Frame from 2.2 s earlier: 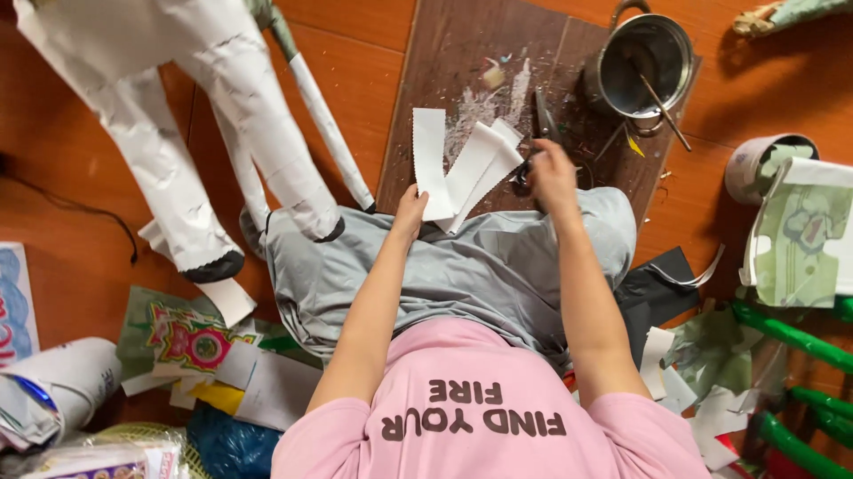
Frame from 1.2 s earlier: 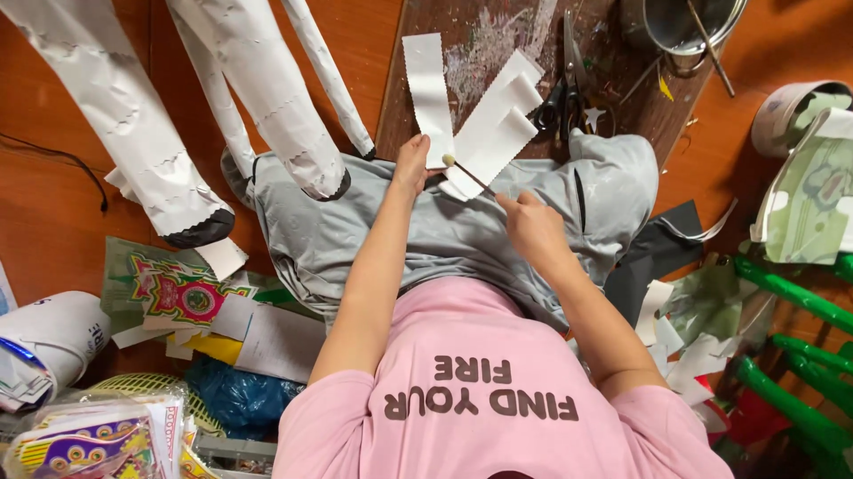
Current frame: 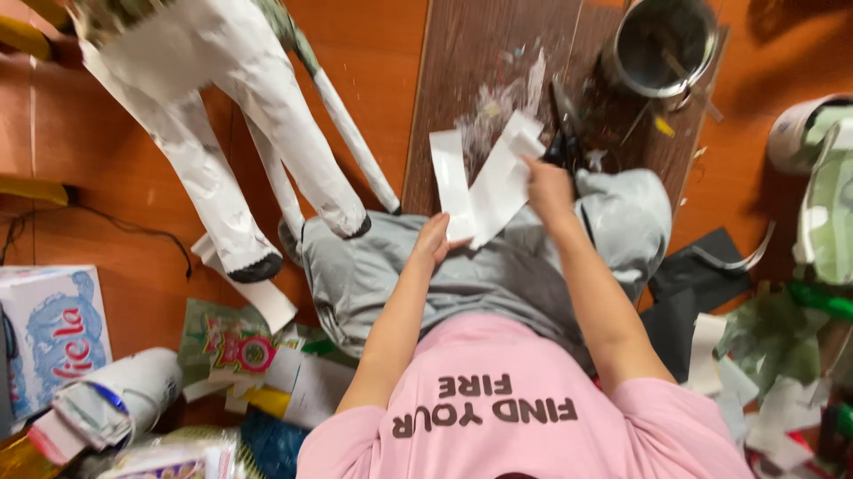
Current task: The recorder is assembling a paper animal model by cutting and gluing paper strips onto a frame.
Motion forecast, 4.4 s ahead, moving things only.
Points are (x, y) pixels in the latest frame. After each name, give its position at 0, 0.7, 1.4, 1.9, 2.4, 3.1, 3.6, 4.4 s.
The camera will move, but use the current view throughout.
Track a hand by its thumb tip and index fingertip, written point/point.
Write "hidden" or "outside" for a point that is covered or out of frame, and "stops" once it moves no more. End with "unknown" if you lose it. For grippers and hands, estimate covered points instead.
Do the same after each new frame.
paper-covered bamboo animal model: (193, 80) (193, 80) (193, 80) (193, 80) (193, 80) (207, 77) (205, 84) (239, 93)
white serrated paper strip: (452, 184) (460, 201) (453, 215) (232, 30) (226, 2) (228, 18) (215, 31) outside
bunch of white paper strips: (504, 180) (496, 225) stops
left hand: (447, 212)/(459, 210) (447, 201)/(462, 199) (422, 256)/(416, 247) (121, 119)/(100, 114) (117, 60)/(104, 28) (124, 69)/(130, 45) (123, 103)/(135, 58) (163, 122)/(187, 92)
right hand: (534, 179)/(520, 156) (477, 233)/(471, 230) (480, 208)/(475, 196) outside outside/(307, 8) outside/(305, 21) (296, 6)/outside (308, 34)/(276, 10)

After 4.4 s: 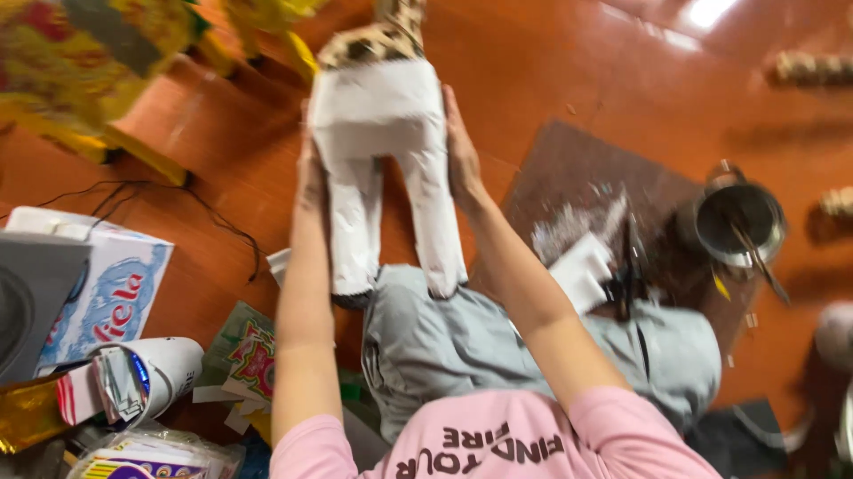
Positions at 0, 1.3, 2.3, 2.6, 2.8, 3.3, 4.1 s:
paper-covered bamboo animal model: (380, 126) (400, 82) stops
glue brush stick: (756, 258) (751, 196) (707, 221) (656, 198) (581, 212) (538, 205) (550, 271)
bunch of white paper strips: (581, 273) (598, 235) (585, 258) (582, 254) (580, 246) (582, 228) (572, 233)
left hand: (305, 130)/(328, 116) (524, 282)/(510, 258) (510, 275)/(511, 264) (510, 277)/(516, 272) (514, 275)/(520, 270) (515, 278)/(522, 272) (513, 269)/(525, 269)
right hand: (451, 103)/(429, 82) (732, 222)/(731, 221) (683, 256)/(664, 256) (659, 250)/(649, 240) (597, 264)/(592, 244) (559, 249)/(549, 233) (578, 326)/(566, 310)

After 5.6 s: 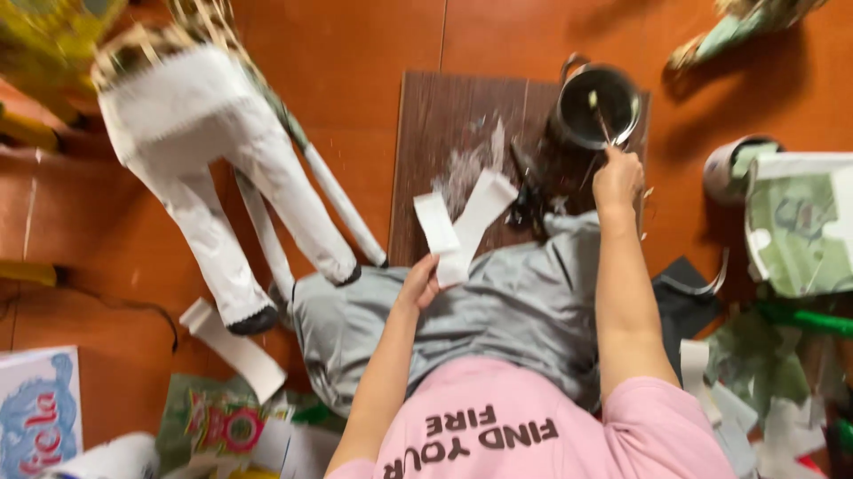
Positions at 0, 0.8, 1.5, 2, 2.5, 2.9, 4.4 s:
paper-covered bamboo animal model: (200, 133) (200, 133) (200, 133) (200, 133) (207, 123) (210, 123) (223, 119)
glue brush stick: (602, 124) (623, 123) stops
white serrated paper strip: (439, 236) (462, 241) (269, 157) (135, 62) (164, 58) stops
bunch of white paper strips: (482, 213) (478, 192) stops
left hand: (436, 253)/(450, 250) (459, 251)/(447, 223) (174, 231)/(172, 240) (20, 108)/(3, 70) (107, 110)/(100, 76) (116, 110)/(121, 83) (258, 250)/(242, 214)
right hand: (610, 154)/(606, 139) (476, 238)/(472, 234) (370, 95)/(366, 101) (230, 5)/(221, 23) (236, 20)/(242, 48) (240, 44)/outside (327, 228)/(314, 177)

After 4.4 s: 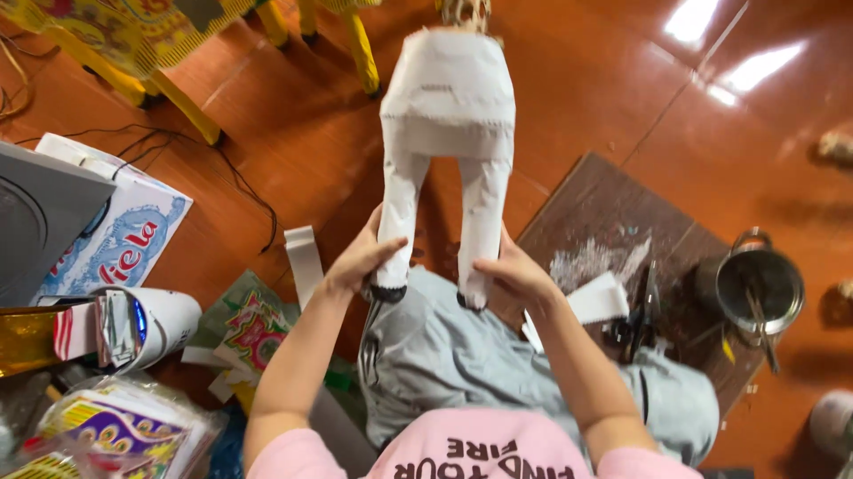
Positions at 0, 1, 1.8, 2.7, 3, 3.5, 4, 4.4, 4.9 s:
paper-covered bamboo animal model: (449, 126) (473, 169) (458, 164) (496, 181) (492, 176) (472, 173) (496, 159) (484, 146) (507, 156)
left hand: (406, 242)/(399, 201) (454, 230)/(453, 200) (411, 243)/(410, 238) (477, 207)/(462, 162) (470, 206)/(457, 165) (386, 206)/(358, 173) (454, 241)/(443, 219) (448, 221)/(438, 198) (429, 214)/(424, 203)
right hand: (473, 261)/(478, 210) (480, 253)/(495, 212) (505, 300)/(512, 285) (459, 286)/(465, 261) (448, 295)/(450, 275) (468, 279)/(480, 249) (484, 216)/(458, 173) (461, 182)/(422, 136) (484, 181)/(463, 146)

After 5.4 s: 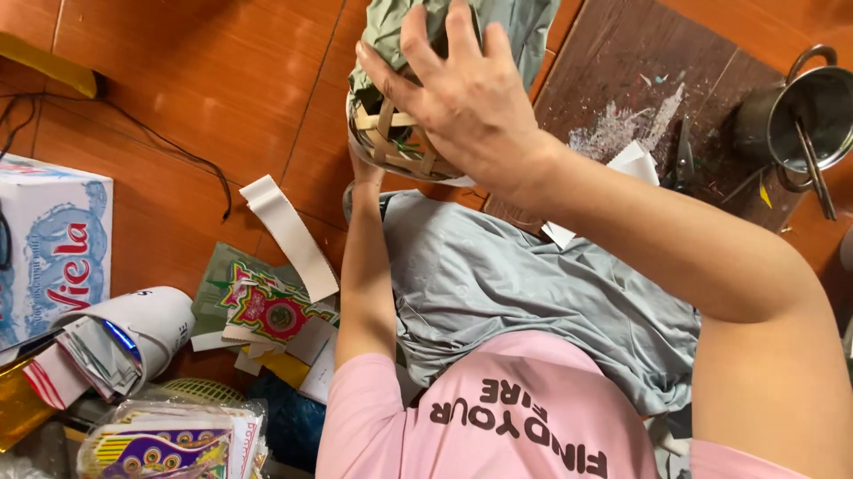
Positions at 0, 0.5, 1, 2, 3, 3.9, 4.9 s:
paper-covered bamboo animal model: (446, 60) (423, 74) (457, 57) stops
glue brush stick: (814, 168) (814, 168) (814, 168) outside (670, 144) (584, 179) (706, 241)
white serrated paper strip: hidden hidden hidden hidden (572, 170) (557, 165) (564, 155)
bunch of white paper strips: (620, 173) (620, 173) (620, 173) (609, 180) (627, 163) (614, 154) (621, 149)
left hand: (389, 125)/(376, 111) (394, 131)/(380, 112) (516, 216)/(517, 206) (552, 195)/(555, 180) (557, 211)/(563, 193) (550, 211)/(556, 203) (546, 190)/(557, 187)
right hand: (425, 83)/(372, 46) (535, 157)/(525, 73) (544, 246)/(538, 215) outside (680, 198)/(678, 178) (602, 218)/(594, 194) (690, 266)/(685, 256)

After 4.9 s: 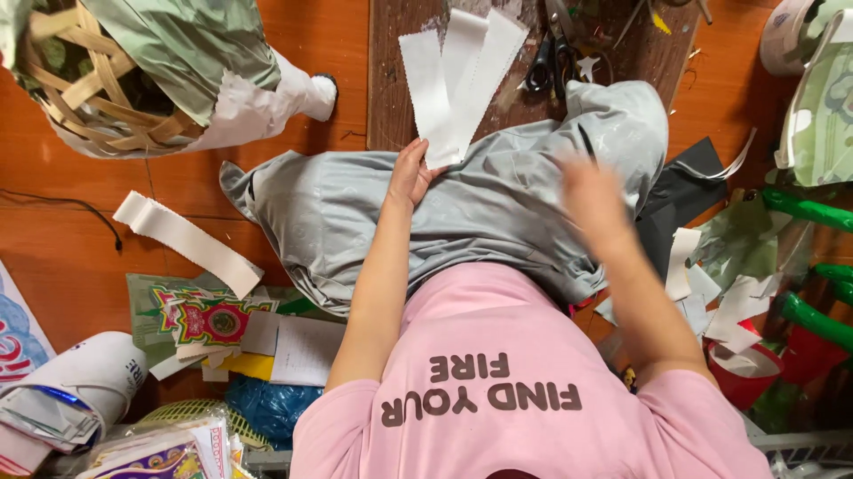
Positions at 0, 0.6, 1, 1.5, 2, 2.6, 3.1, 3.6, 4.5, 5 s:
paper-covered bamboo animal model: (153, 67) (153, 67) (153, 67) (153, 67) (153, 67) (153, 67) (163, 27) (208, 19) (192, 22) (132, 28)
glue brush stick: (570, 146) hidden hidden hidden hidden hidden (606, 31) stops
white serrated paper strip: (429, 97) (433, 129) (379, 185) (228, 193) (208, 112) (210, 124) (224, 137) (243, 137) (214, 137) (128, 153)
bunch of white paper strips: (480, 73) (465, 102) (465, 102) (465, 102) (465, 102) (465, 102) (465, 102) (465, 102) (465, 102) (453, 93)
left hand: (425, 140)/(436, 134) (402, 136)/(430, 128) (355, 204)/(354, 182) (118, 208)/(148, 207) (42, 47)/(78, 45) (32, 57)/(62, 26) (54, 43)/outside (117, 59)/(112, 24) (45, 122)/(101, 61) (383, 162)/(379, 152)
right hand: (570, 176)/(563, 167) (450, 137)/(441, 132) (393, 190)/(374, 166) (315, 193)/(308, 188) (277, 108)/(273, 100) (279, 108)/(293, 109) (272, 109)/(287, 40) (286, 98)/(301, 16) (273, 63)/outside (441, 121)/(439, 95)

